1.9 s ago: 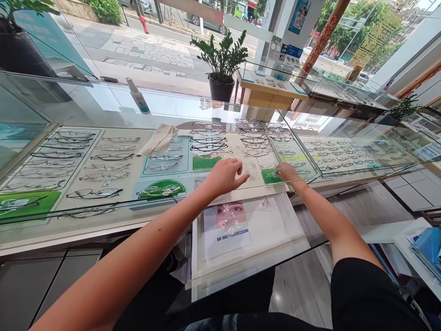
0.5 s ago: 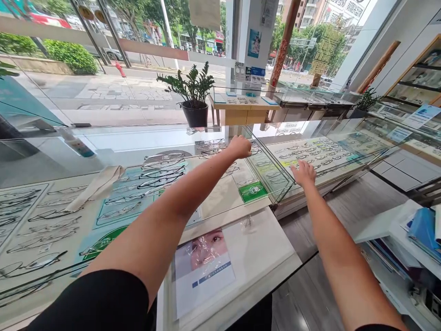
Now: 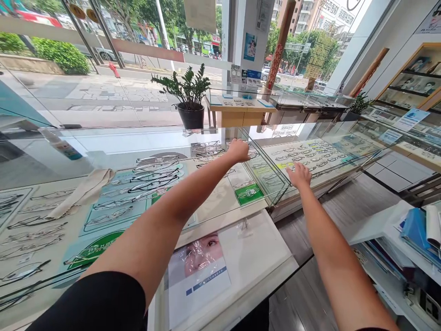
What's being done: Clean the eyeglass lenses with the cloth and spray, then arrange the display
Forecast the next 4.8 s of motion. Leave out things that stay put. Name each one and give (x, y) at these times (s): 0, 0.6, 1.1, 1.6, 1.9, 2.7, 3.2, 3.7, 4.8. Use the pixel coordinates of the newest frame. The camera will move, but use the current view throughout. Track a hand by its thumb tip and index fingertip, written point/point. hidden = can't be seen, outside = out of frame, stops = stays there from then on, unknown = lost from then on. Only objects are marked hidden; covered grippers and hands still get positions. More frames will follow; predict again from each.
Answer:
thin dark-rimmed eyeglasses: (251, 154) (253, 248) (232, 186) (242, 179) (243, 178) (243, 178) (243, 178) (240, 176) (240, 176)
left hand: (248, 158)/(246, 158) (245, 253)/(245, 254) (229, 188)/(230, 192) (241, 179)/(240, 179) (240, 179)/(240, 180) (240, 174)/(237, 177) (242, 174)/(241, 175) (263, 227)/(250, 235) (239, 145)/(236, 144)

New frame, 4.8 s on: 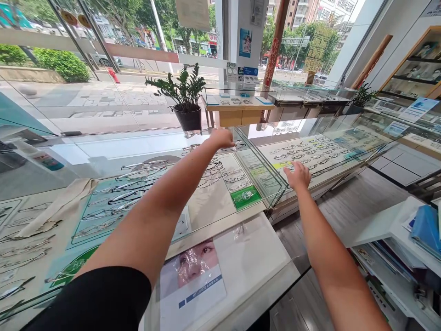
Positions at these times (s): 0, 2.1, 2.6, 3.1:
dark metal eyeglasses: (236, 143) hidden hidden (229, 166)

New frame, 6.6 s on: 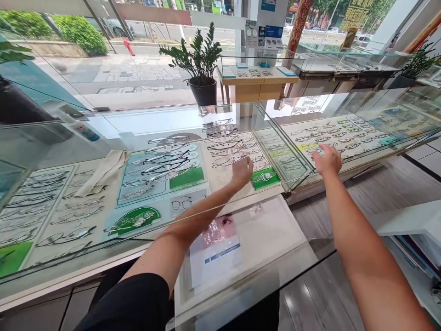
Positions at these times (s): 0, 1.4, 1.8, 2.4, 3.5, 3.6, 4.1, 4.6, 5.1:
thin rose-gold eyeglasses: (229, 161) (229, 161) (229, 161) (229, 161) (229, 183) (228, 225) (240, 196) (240, 187) (224, 198)
left hand: (253, 167)/(252, 167) (253, 208)/(253, 209) (132, 297)/(132, 307) (47, 226)/(44, 210) (60, 190)/(30, 185) (62, 185)/(28, 184) (58, 183)/(22, 185) (55, 183)/(19, 185) (57, 181)/(25, 183)
right hand: (312, 151)/(317, 145) (314, 153)/(315, 149) (305, 144)/(309, 146) (251, 162)/(251, 155) (226, 186)/(231, 186) (217, 233)/(223, 228) (245, 195)/(245, 198) (245, 189)/(243, 187) (216, 224)/(225, 226)

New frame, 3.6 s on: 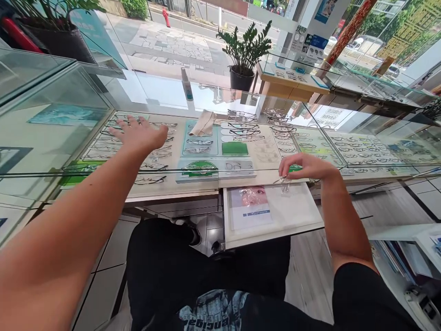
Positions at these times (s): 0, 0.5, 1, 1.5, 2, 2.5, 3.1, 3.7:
thin rose-gold eyeglasses: (284, 180) (268, 175) (266, 169) stops
thin brown metal eyeglasses: (284, 136) (284, 136) (284, 136) (284, 136) (281, 131) (280, 131) (282, 155) (268, 172)
right hand: (283, 180)/(283, 180) (276, 175)/(274, 178) (275, 170)/(272, 169) (273, 179)/(275, 183) (286, 134)/(284, 136) (285, 135)/(283, 139) (290, 161)/(291, 165) (274, 178)/(273, 180)

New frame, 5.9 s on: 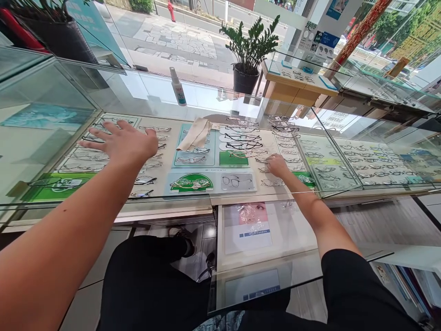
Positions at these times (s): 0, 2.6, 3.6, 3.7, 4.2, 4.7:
slim metal eyeglasses: (285, 130) (266, 161) (265, 152) stops
black-templed eyeglasses: (283, 123) (283, 123) (283, 123) (283, 126) (281, 125) (273, 176)
left hand: (150, 126)/(116, 122) (151, 125)/(119, 119) (156, 124)/(125, 118) stops
right hand: (268, 164)/(265, 164) (270, 170)/(268, 165) (288, 134)/(287, 135) (288, 133)/(286, 132) (286, 132)/(282, 135) (287, 183)/(285, 189)

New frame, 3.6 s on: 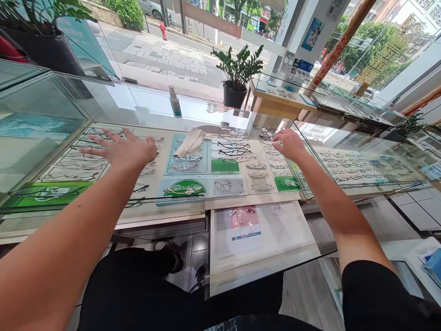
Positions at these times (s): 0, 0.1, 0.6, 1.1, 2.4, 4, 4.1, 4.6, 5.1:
black-templed eyeglasses: (269, 136) (268, 137) (267, 136) (260, 176) (248, 164) (253, 156) stops
right hand: (273, 143)/(272, 144) (273, 143)/(272, 142) (272, 141)/(269, 144) (273, 184)/(271, 189) (257, 160)/(255, 161) (265, 188)/(264, 187) (265, 189)/(264, 190) (265, 191)/(263, 193) (265, 183)/(262, 182)

